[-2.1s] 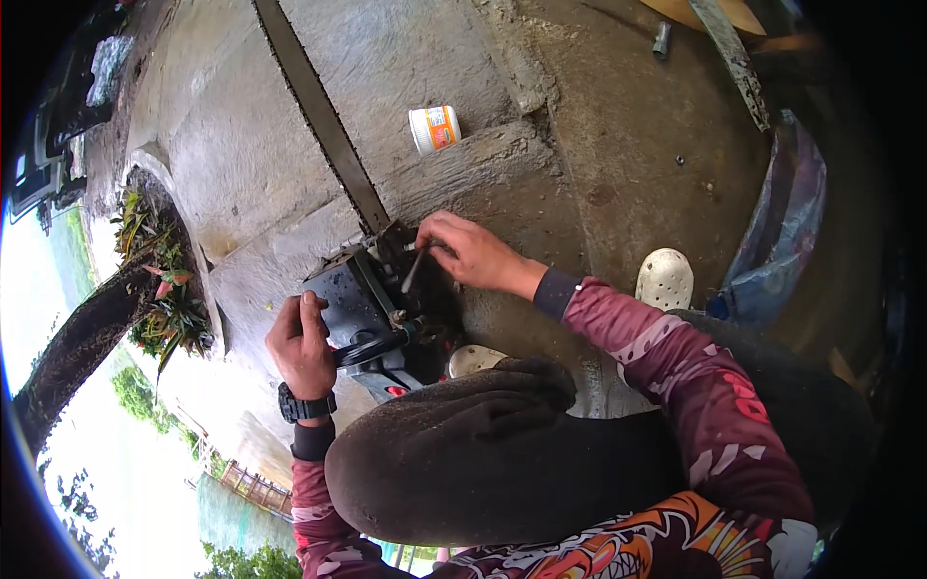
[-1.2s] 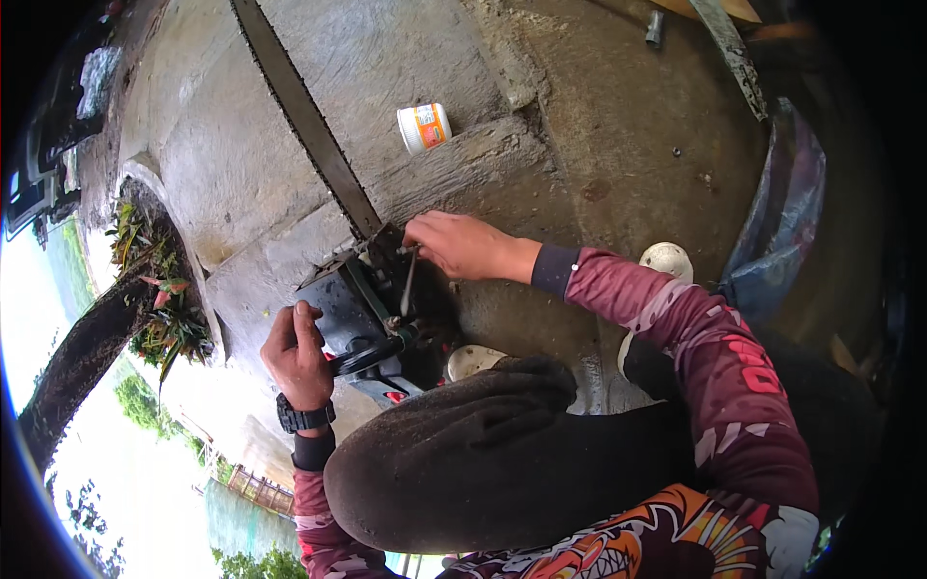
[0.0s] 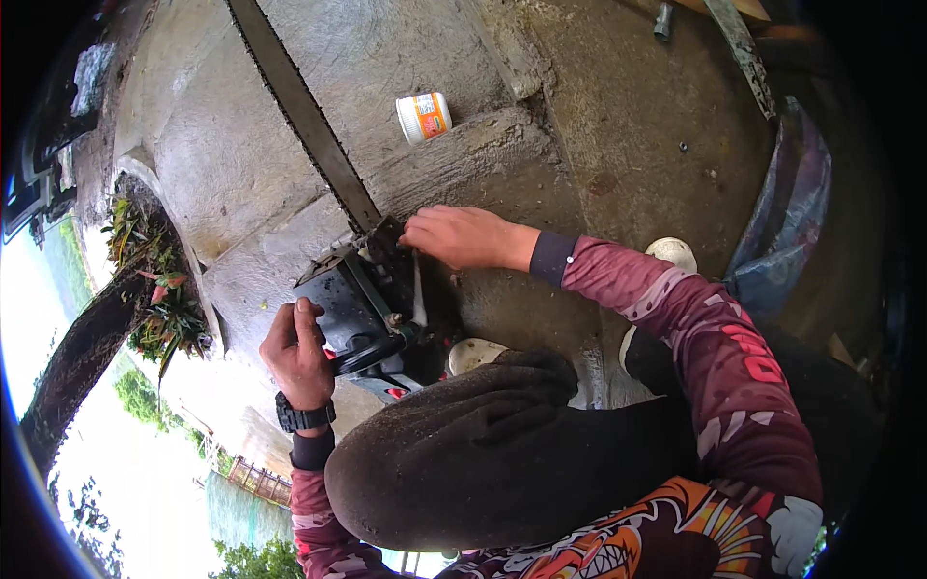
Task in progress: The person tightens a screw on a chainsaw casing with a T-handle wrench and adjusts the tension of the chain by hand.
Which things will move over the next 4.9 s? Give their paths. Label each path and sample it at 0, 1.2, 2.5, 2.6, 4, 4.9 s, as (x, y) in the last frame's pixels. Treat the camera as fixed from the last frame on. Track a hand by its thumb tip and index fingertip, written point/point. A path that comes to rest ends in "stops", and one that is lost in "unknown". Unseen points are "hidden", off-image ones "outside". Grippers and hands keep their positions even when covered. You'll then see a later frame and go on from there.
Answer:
black chainsaw with long bar: (369, 301) (367, 292) (368, 289) (367, 290) (368, 282) (359, 292)
metal T-handle wrench: (416, 275) (405, 214) (405, 247) (400, 245) hidden hidden
left hand: (301, 299)/(318, 313) (303, 101)/(293, 138) (303, 99)/(289, 134) (302, 101)/(287, 133) (283, 131)/(289, 109) (283, 137)/(286, 119)
right hand: (424, 250)/(416, 240) (402, 225)/(419, 240) (406, 250)/(415, 238) (402, 239)/(412, 233) (409, 256)/(403, 240) (404, 263)/(399, 248)

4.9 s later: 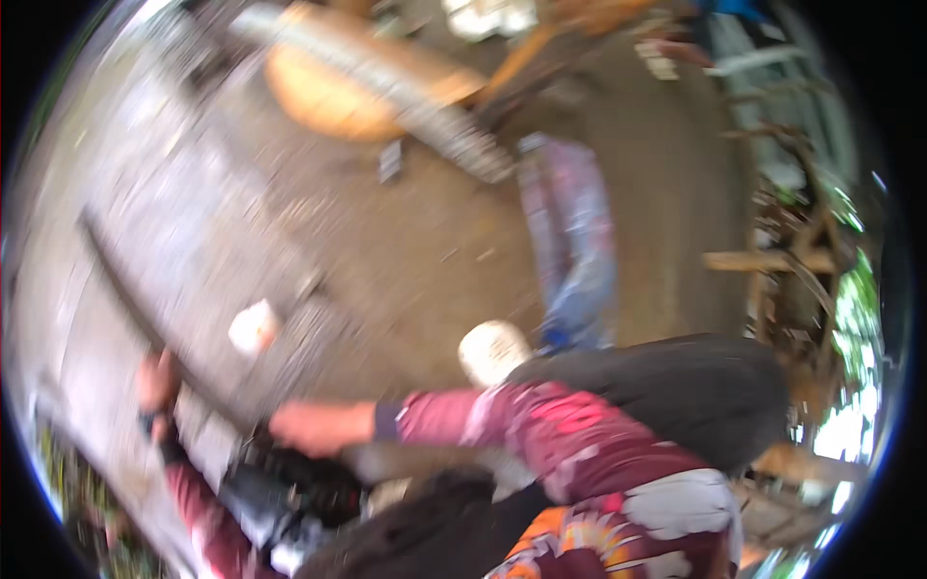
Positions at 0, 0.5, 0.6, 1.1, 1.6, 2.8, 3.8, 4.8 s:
metal T-handle wrench: hidden (305, 444) (303, 447) (288, 426) (286, 424) (278, 407) (308, 447) (294, 444)
left hand: (173, 357)/(171, 340) (181, 327)/(177, 348) (180, 325)/(177, 352) stops
right hand: (298, 439)/(290, 429) (308, 428)/(295, 419) (307, 427)/(298, 418) (285, 425)/(293, 413) (300, 424)/(301, 412) (292, 419)/(299, 409) (306, 432)/(301, 420) (301, 429)/(292, 418)

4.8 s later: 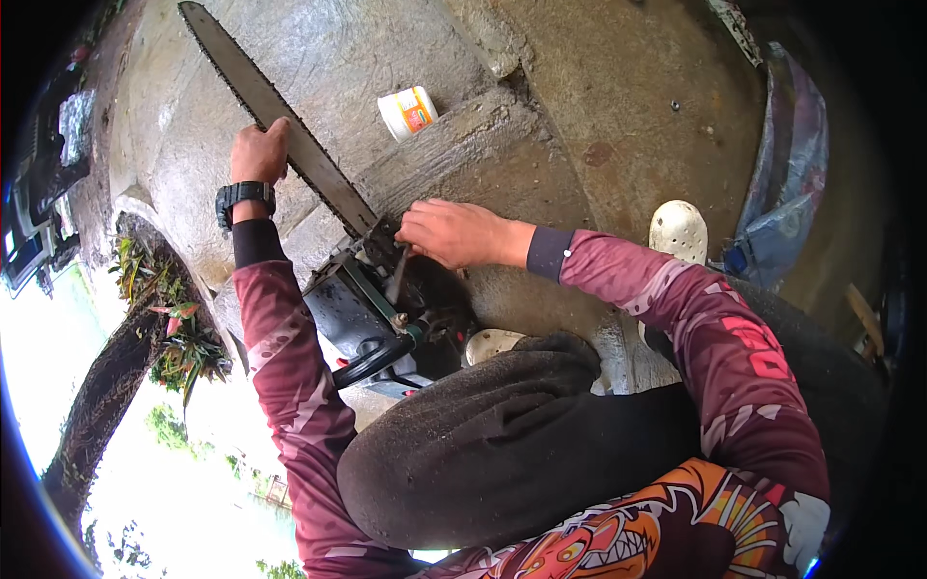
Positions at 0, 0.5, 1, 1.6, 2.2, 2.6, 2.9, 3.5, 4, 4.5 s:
metal T-handle wrench: (401, 266) (395, 199) (420, 272) (407, 270) (398, 234) (413, 272) (418, 277) (393, 201) (394, 266) (395, 199)
left hand: (284, 114)/(279, 149) (284, 115)/(278, 149) (285, 114)/(277, 146) (284, 114)/(278, 148) (284, 114)/(278, 150) (286, 112)/(277, 147) (284, 112)/(279, 150) (282, 115)/(278, 150) (284, 113)/(280, 147) (266, 101)/(264, 145)
right hand: (415, 249)/(407, 234) (397, 225)/(426, 236) (422, 245)/(413, 232) (417, 252)/(417, 238) (409, 236)/(422, 228) (421, 250)/(409, 236) (421, 253)/(415, 237) (403, 227)/(419, 225) (417, 252)/(405, 238) (398, 215)/(422, 223)

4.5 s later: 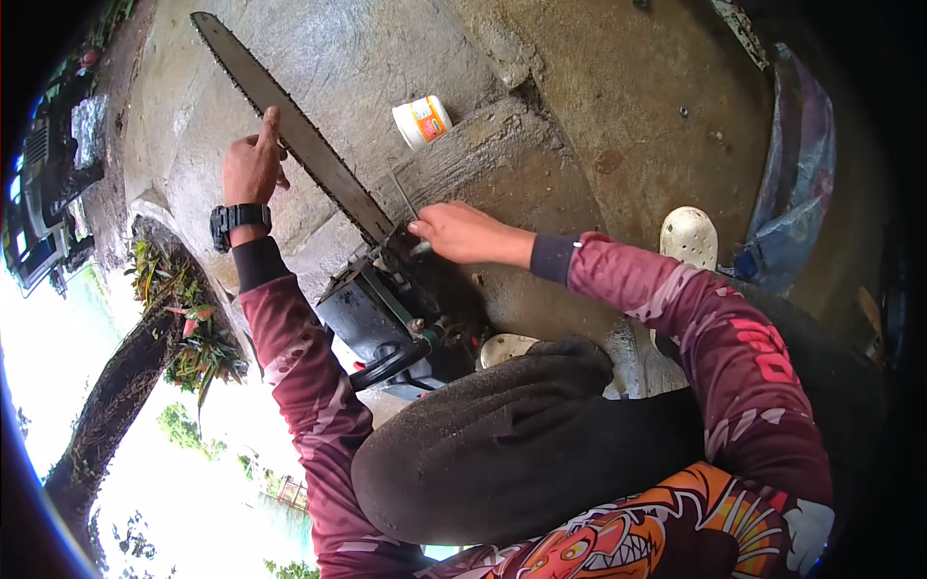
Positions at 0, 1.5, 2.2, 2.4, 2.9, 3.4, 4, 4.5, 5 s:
metal T-handle wrench: (410, 208) (419, 250) (410, 231) (417, 279) (405, 217) (423, 286) (424, 288) (412, 254) (414, 243)
left hand: (282, 112)/(281, 154) (298, 128)/(296, 155) stops
right hand: (413, 224)/(437, 231) (430, 249)/(431, 236) (422, 241)/(430, 230) (428, 255)/(426, 244) (425, 240)/(432, 232) (433, 262)/(426, 249) (436, 263)/(429, 250) (413, 246)/(427, 237) (427, 248)/(436, 233)

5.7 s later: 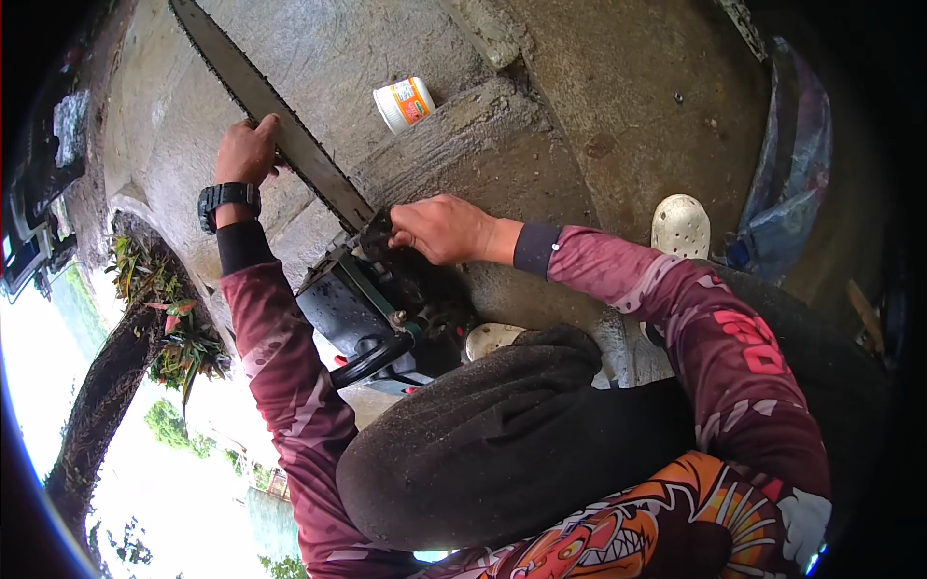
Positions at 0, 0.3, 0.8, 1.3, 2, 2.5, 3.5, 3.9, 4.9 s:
black chainsaw with long bar: (368, 288) (367, 285) (368, 286) (366, 284) (368, 286) (369, 284) (363, 283) (393, 267) (374, 281)
metal T-handle wrench: (394, 242) (383, 202) (398, 232) (406, 271) (391, 240) (391, 187) (384, 203) (431, 245) (396, 216)
left hand: (276, 110)/(271, 138) (275, 107)/(271, 135) (277, 107)/(272, 137) (276, 108)/(271, 135) (275, 108)/(272, 137) (276, 107)/(272, 135) (268, 110)/(267, 138) (298, 102)/(296, 116) (278, 105)/(280, 131)
right hand: (397, 244)/(406, 228) (379, 202)/(406, 213) (411, 234)/(413, 220) (419, 247)/(403, 232) (395, 235)/(405, 227) (404, 208)/(418, 206) (403, 218)/(415, 208) (432, 226)/(416, 223) (407, 213)/(409, 200)

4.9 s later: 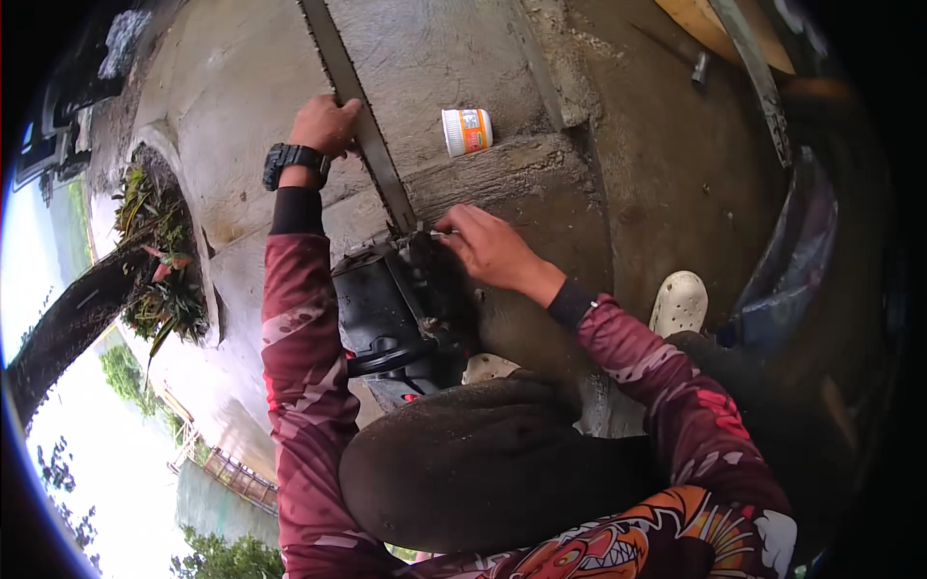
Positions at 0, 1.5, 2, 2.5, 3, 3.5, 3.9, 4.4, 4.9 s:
black chainsaw with long bar: (394, 289) (412, 311) (412, 311) (412, 311) (412, 311) (389, 282) (382, 301) (395, 306) (409, 334)
metal T-handle wrench: (439, 234) hidden hidden hidden (425, 212) (430, 227) (424, 207) (419, 216) (422, 230)
left hand: (357, 97)/(349, 122) (494, 169)/(470, 161) (490, 190)/(462, 193) (482, 185)/(439, 192) (463, 130)/(420, 142) (274, 271)/(285, 297) (288, 296)/(301, 310) (316, 326)/(317, 324) (370, 240)/(356, 239)
right hand: (450, 235)/(454, 224) (448, 219)/(444, 206) (457, 229)/(449, 217) (447, 243)/(449, 239) (430, 217)/(438, 210) (427, 233)/(440, 227) (427, 220)/(439, 211) (428, 221)/(435, 210) (438, 232)/(439, 221)

